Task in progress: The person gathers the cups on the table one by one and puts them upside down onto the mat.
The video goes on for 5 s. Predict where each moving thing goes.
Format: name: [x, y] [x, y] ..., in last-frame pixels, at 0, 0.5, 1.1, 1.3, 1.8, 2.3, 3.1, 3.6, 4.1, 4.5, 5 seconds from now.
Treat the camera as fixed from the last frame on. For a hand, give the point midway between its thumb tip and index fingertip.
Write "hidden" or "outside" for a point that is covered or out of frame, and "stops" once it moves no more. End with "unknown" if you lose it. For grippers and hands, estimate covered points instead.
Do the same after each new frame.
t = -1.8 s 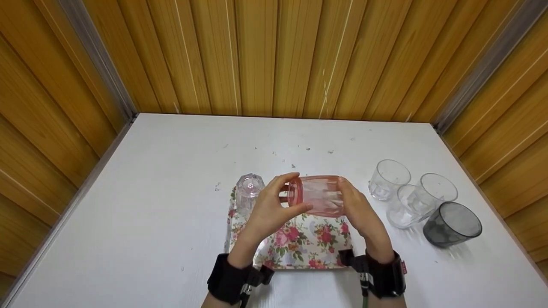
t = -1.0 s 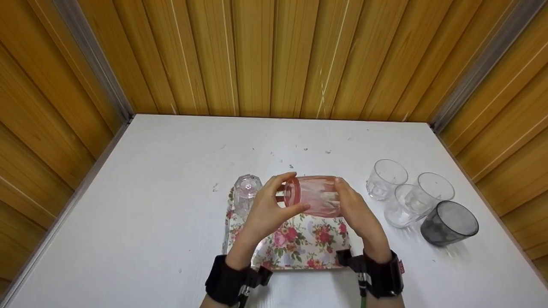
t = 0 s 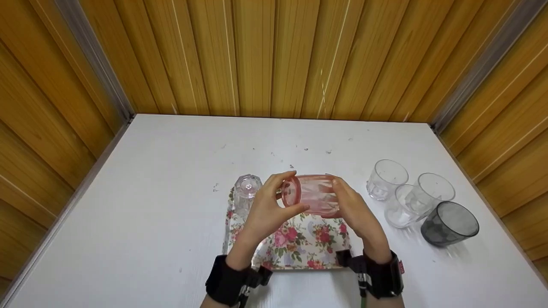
pink glass cup: [313, 195] [312, 195] [310, 194] [309, 195] [309, 195] [308, 195] [307, 196] [304, 196] [300, 197] [293, 197] [289, 198]
right hand: [331, 181] [330, 182] [328, 185] [329, 186] [327, 186] [326, 188] stops

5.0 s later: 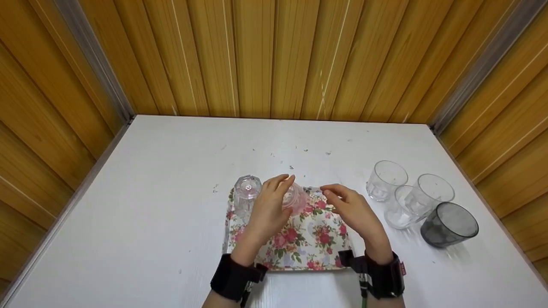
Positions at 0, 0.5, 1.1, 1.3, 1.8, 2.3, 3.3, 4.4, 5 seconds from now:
left hand: [297, 195] [294, 195] [294, 196] [294, 196] [295, 196] [297, 197] [298, 197] [301, 196] [309, 200]
right hand: [326, 192] [334, 190] [337, 189] [340, 188] [351, 185] [350, 185] [354, 185] [384, 181] [398, 184]

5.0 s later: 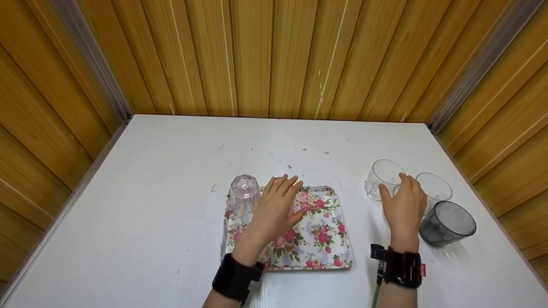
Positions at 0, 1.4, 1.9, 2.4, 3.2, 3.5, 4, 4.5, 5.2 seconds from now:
clear glass cup: [403, 206] [403, 206] [396, 207] [389, 209] [360, 197] [353, 198] [343, 200] [340, 201] [337, 204]
left hand: [308, 199] [340, 223] [342, 226] [347, 229] [343, 219] [340, 215] [337, 210] stops
right hand: [396, 183] [402, 191] [397, 191] [396, 194] [375, 181] [366, 181] [354, 185] [350, 185] [348, 187]

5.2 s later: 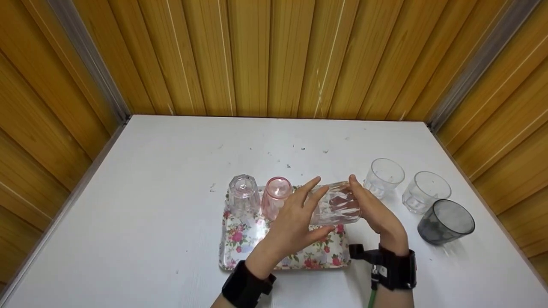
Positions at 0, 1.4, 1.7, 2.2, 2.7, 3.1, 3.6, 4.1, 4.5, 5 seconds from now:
clear glass cup: [335, 204] [332, 205] [333, 205] [332, 204] [332, 204] [330, 205] [329, 206] [326, 206] [324, 206] [322, 207]

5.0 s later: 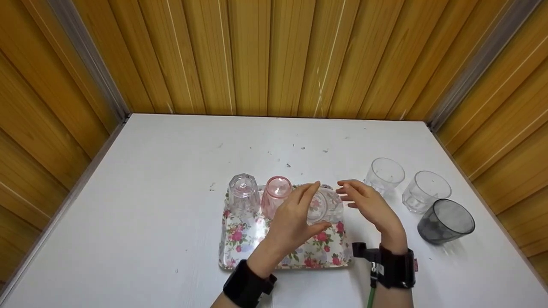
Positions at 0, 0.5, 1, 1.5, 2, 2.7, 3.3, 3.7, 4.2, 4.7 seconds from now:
clear glass cup: [322, 206] [319, 208] [316, 209] [313, 210] [311, 211] stops
right hand: [345, 187] [358, 185] [382, 182] [404, 180] [412, 182] [423, 190] [435, 197] [443, 204] [448, 208] [448, 209]

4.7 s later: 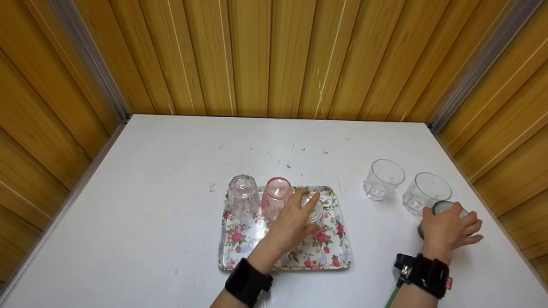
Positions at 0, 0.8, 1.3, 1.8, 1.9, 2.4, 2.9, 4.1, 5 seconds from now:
clear glass cup: [307, 213] [308, 212] [310, 211] [311, 209] [311, 208] [312, 207] [312, 202] stops
dark gray glass cup: [445, 223] [445, 223] [445, 223] [444, 224] [445, 224] [444, 223] [443, 223] [420, 213] [392, 199]

